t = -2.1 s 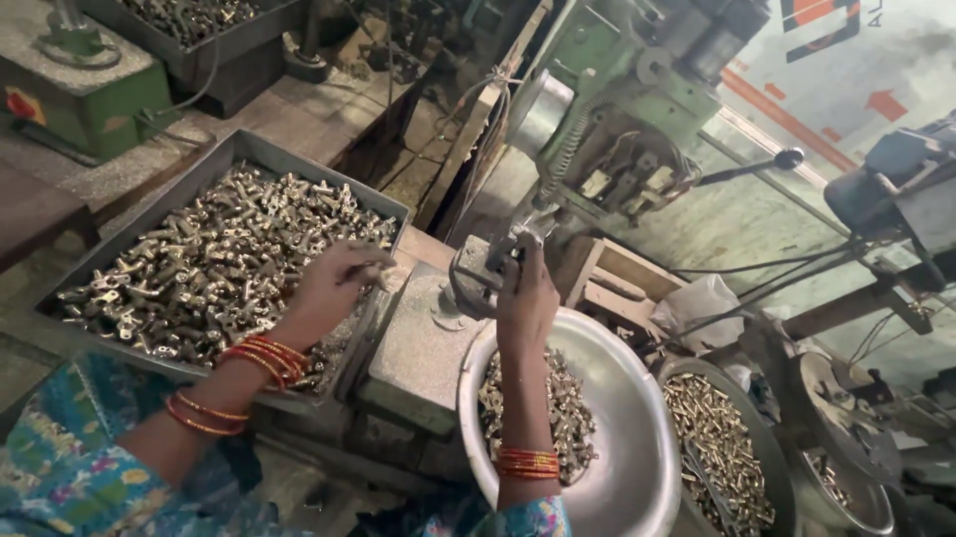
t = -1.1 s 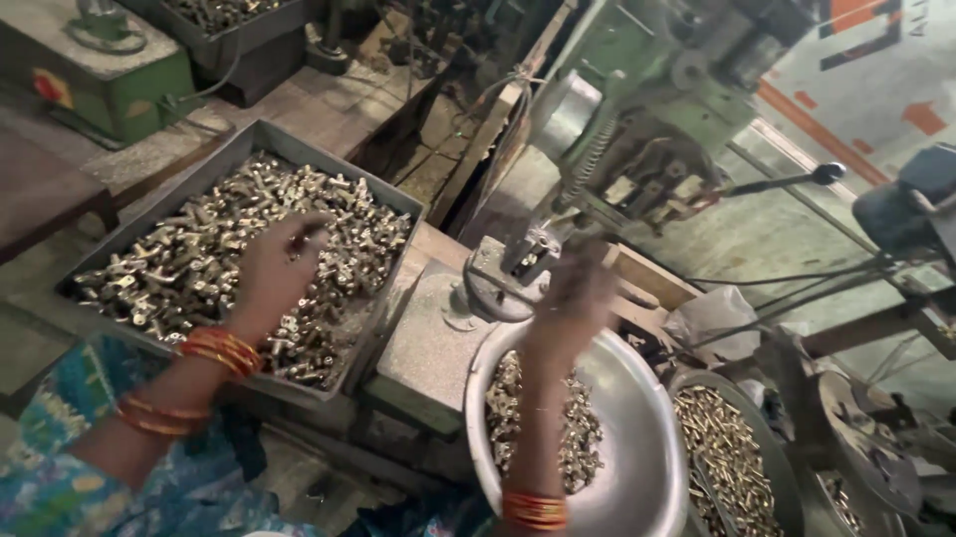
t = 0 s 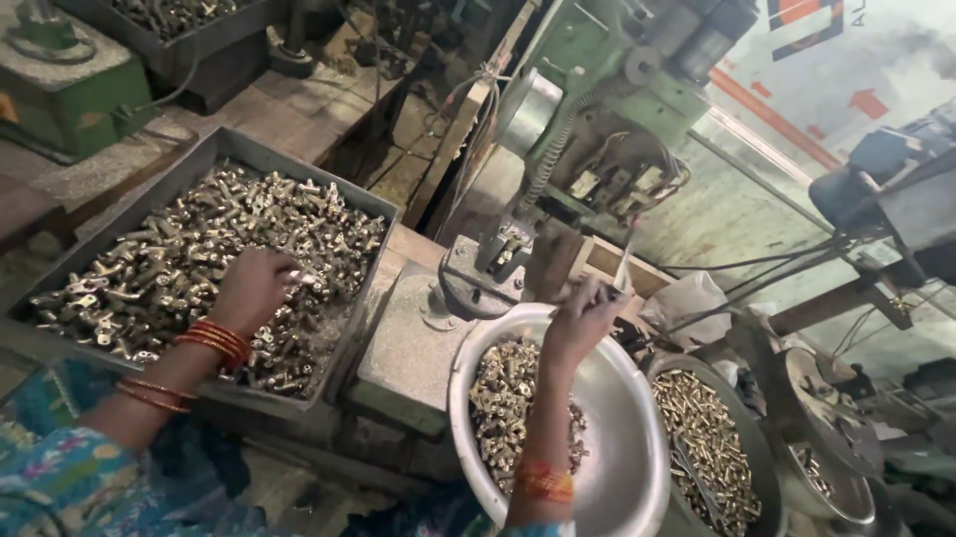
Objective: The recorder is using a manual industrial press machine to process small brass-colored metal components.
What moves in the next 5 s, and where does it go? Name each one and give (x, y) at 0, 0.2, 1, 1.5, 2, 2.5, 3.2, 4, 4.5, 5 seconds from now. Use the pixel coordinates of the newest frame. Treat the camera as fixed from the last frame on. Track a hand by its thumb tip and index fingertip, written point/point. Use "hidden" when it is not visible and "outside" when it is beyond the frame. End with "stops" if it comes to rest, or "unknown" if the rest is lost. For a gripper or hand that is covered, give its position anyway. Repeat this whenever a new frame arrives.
press lever with black knob: (623, 268) (744, 178) (744, 178) (736, 182) (619, 251) (740, 173) (740, 173) (649, 255) (629, 255) (729, 173)
small brass component: (297, 276) (365, 261) (521, 247) (517, 245) (517, 245) (519, 241) hidden hidden hidden hidden
small brass component: hidden hidden hidden hidden hidden (387, 263) (520, 239) (519, 239) (519, 239) hidden
small brass component: hidden hidden hidden hidden hidden hidden hidden hidden (328, 270) (508, 244)
left hand: (293, 275)/(296, 269) (354, 263)/(365, 252) (419, 256)/(426, 240) (310, 287)/(317, 277) (310, 297)/(310, 295) (398, 267)/(398, 254) (437, 251)/(440, 229) (317, 303)/(318, 302) (341, 273)/(341, 261) (505, 266)/(515, 247)
right hand: (578, 272)/(607, 260) (517, 273)/(544, 246) (508, 265)/(523, 251) (781, 138)/(777, 143) (602, 251)/(619, 245) (517, 272)/(538, 242) (511, 260)/(519, 249) (648, 266)/(642, 268) (600, 264)/(625, 252) (562, 282)/(592, 260)

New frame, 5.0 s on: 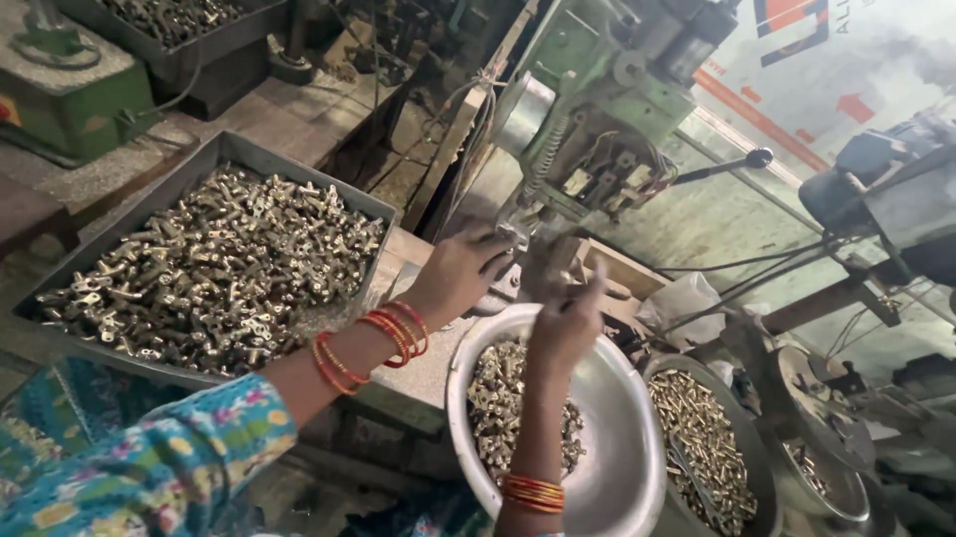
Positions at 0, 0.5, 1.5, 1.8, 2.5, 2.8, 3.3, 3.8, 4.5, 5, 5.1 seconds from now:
press lever with black knob: (719, 169) (724, 173) (732, 162) (732, 162) (723, 179) (622, 245) (736, 166) (736, 166) (736, 166) (721, 169) (706, 212)
small brass component: (506, 239) (521, 238) (524, 234) (548, 280) hidden hidden hidden hidden hidden hidden hidden
small brass component: hidden hidden (385, 251) (505, 237) (516, 229) (516, 229) (516, 229) hidden hidden hidden hidden
small brass component: hidden hidden hidden hidden hidden hidden hidden (359, 282) (520, 233) stops
left hand: (503, 259)/(513, 240) (389, 271)/(399, 252) (396, 252)/(395, 245) (494, 252)/(501, 230) (337, 270)/(352, 258) (335, 292)/(329, 275) (338, 292)/(341, 276) (365, 292)/(355, 266) (390, 249)/(391, 232) (326, 298)/(328, 291) (322, 300)/(323, 297)
right hand: (559, 275)/(588, 253) (755, 150)/(747, 148) (520, 262)/(547, 230) (544, 274)/(571, 249) (750, 161)/(741, 160) (608, 262)/(600, 265) (577, 268)/(601, 251) (553, 301)/(583, 280) (504, 256)/(522, 242) (755, 127)/(758, 143) (719, 190)/(714, 217)

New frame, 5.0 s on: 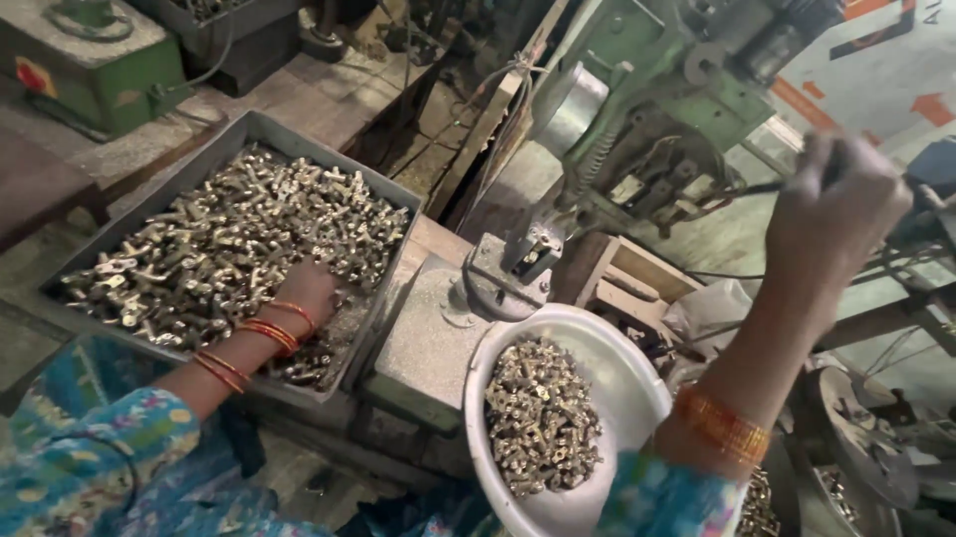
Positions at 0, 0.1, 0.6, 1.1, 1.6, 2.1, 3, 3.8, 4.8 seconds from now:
press lever with black knob: (775, 186) (753, 234) (650, 247) (803, 182) (805, 183) (659, 262) (807, 176) (807, 176) (653, 254)
small brass component: (541, 245) (541, 245) (541, 245) (564, 267) hidden hidden hidden hidden hidden
small brass component: hidden hidden (352, 262) (530, 258) (548, 243) (548, 243) hidden hidden hidden
small brass component: hidden hidden hidden hidden hidden hidden (411, 269) (542, 237) (542, 237)
left hand: (332, 293)/(335, 285) (328, 294)/(330, 291) (354, 261)/(351, 255) (525, 266)/(534, 246) (486, 275)/(495, 249) (318, 286)/(318, 281) (417, 253)/(415, 251) (316, 219)/(310, 206) (324, 253)/(328, 243)
right hand: (822, 142)/(823, 160) (772, 211)/(762, 240) (630, 248)/(649, 244) (564, 277)/(585, 258) (865, 128)/(904, 114) (637, 273)/(633, 278) (571, 306)/(596, 289) (702, 227)/(746, 227) (622, 265)/(641, 261)

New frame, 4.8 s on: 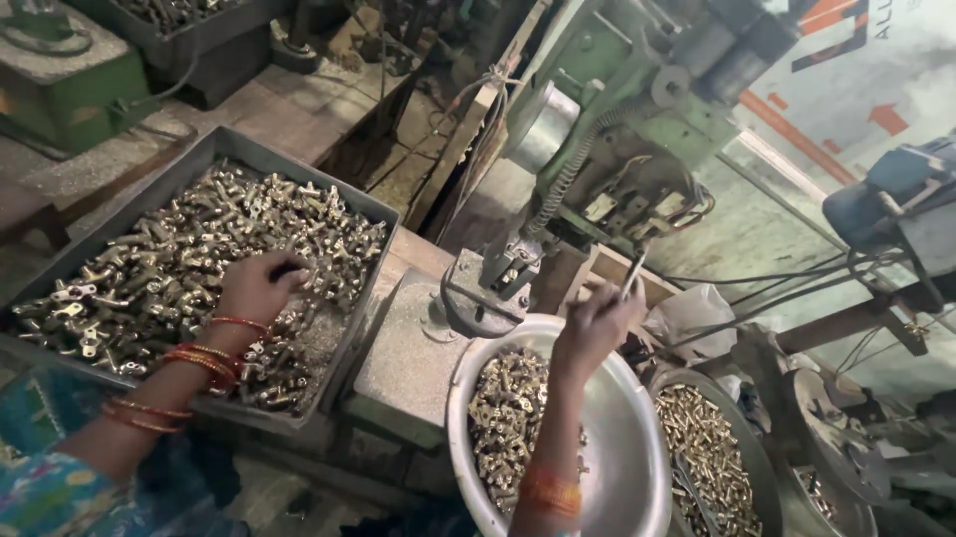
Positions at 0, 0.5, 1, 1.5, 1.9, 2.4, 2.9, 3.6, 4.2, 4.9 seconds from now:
press lever with black knob: (633, 273) (780, 200) (780, 200) (780, 200) (698, 280) (628, 262) (759, 201) (697, 245) (636, 269) (771, 201)
small brass component: (518, 258) (526, 285) hidden hidden hidden hidden hidden hidden hidden hidden
small brass component: (299, 276) (503, 269) (528, 253) (534, 261) (522, 261) (522, 261) (545, 285) hidden hidden hidden
small brass component: hidden hidden hidden hidden hidden (316, 287) (507, 273) (521, 257) (521, 257) hidden
left hand: (305, 274)/(309, 264) (497, 285)/(504, 263) (508, 282)/(516, 262) (508, 299)/(516, 275) (318, 308)/(310, 306) (333, 292)/(322, 285) (501, 279)/(508, 258) (314, 287)/(312, 275) (290, 279)/(285, 275) (524, 283)/(529, 268)
right hand: (604, 282)/(623, 277) (517, 292)/(546, 262) (522, 277)/(541, 257) (791, 217)/(857, 216) (710, 276)/(701, 295) (608, 270)/(630, 263) (545, 298)/(576, 276) (728, 243)/(716, 265) (607, 281)/(615, 285) (581, 334)/(613, 314)

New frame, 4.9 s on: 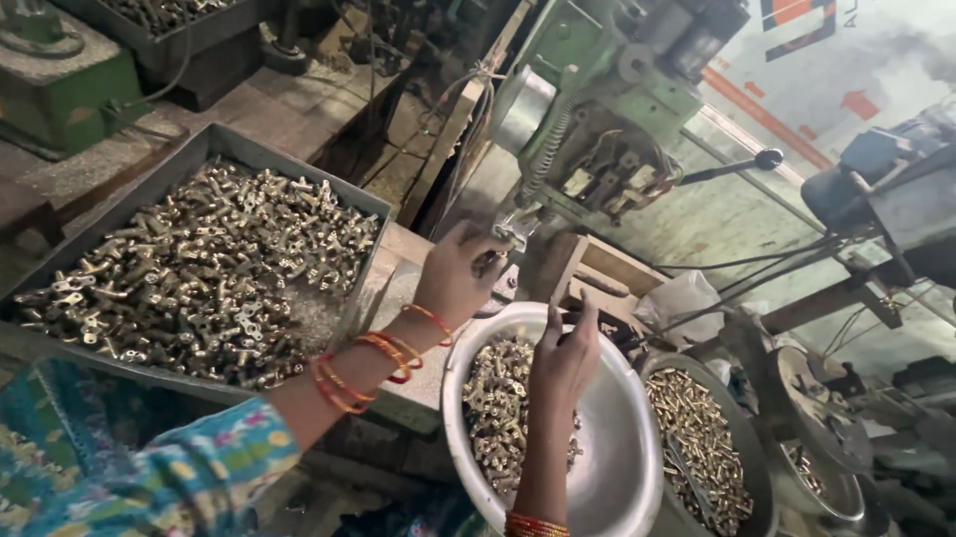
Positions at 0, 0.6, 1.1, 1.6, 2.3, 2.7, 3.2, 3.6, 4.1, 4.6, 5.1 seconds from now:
press lever with black knob: (724, 172) (705, 181) (609, 235) (715, 164) (715, 164) (715, 164) (690, 194) (605, 246) (703, 156) (703, 156) (641, 239)
small brass component: hidden hidden hidden hidden (484, 255) (496, 237) (496, 237) (496, 237) (506, 234) hidden hidden
small brass component: hidden hidden hidden hidden hidden hidden hidden hidden (418, 241) (483, 230) (500, 235)
left hand: (499, 262)/(503, 247) (340, 272)/(345, 261) (264, 270)/(265, 268) (289, 279)/(288, 266) (465, 278)/(473, 251) (342, 262)/(345, 251) (263, 301)/(260, 296) (269, 297)/(273, 292) (418, 249)/(431, 229) (476, 278)/(484, 263) (302, 314)/(293, 306)
right hand: (556, 309)/(586, 288) (743, 142)/(739, 160) (595, 244)/(601, 245) (493, 266)/(515, 234) (490, 260)/(502, 254) (508, 260)/(519, 232) (725, 173)/(719, 198) (590, 259)/(603, 252) (502, 263)/(522, 234) (637, 235)/(667, 222) (646, 247)/(638, 256)

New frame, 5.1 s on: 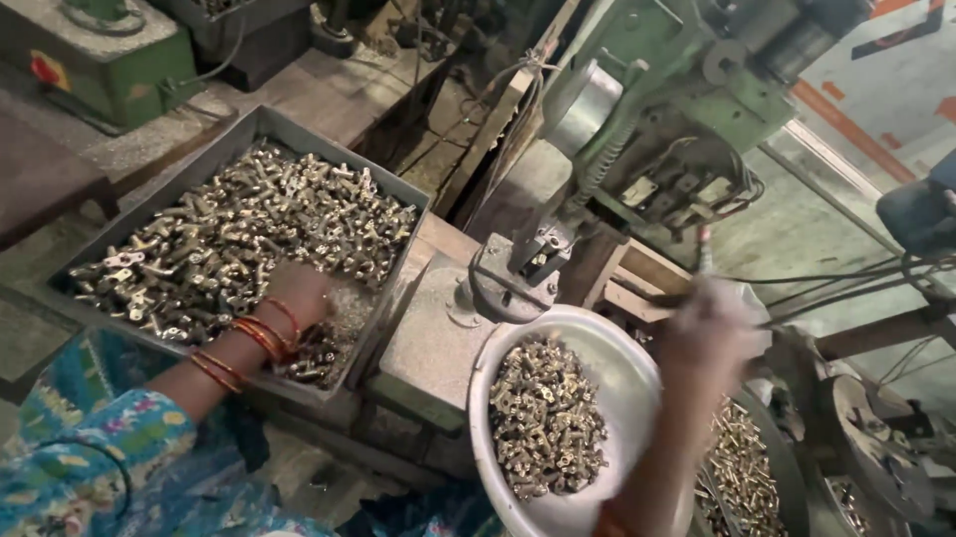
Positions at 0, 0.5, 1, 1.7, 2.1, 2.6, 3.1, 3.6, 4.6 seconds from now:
press lever with black knob: (704, 265) (658, 267) (809, 191) (786, 212) (656, 267) (807, 182) (807, 182) (765, 228) (801, 183)
small brass component: hidden (308, 261) (529, 258) (542, 248) (542, 248) (552, 247) hidden hidden hidden
small brass component: hidden hidden hidden hidden hidden (389, 252) (535, 242) (540, 248) (550, 237)
left hand: (333, 305)/(325, 296) (313, 272)/(313, 253) (526, 273)/(535, 253) (356, 264)/(357, 254) (312, 293)/(310, 294) (391, 252)/(396, 241) (524, 270)/(535, 254) (320, 278)/(333, 254) (393, 264)/(402, 256)
right hand: (704, 271)/(692, 280) (633, 278)/(644, 276) (589, 281)/(601, 262) (825, 177)/(815, 202) (636, 271)/(643, 273) (541, 286)/(578, 255) (640, 299)/(666, 284) (797, 204)/(784, 215) (538, 267)/(562, 242)

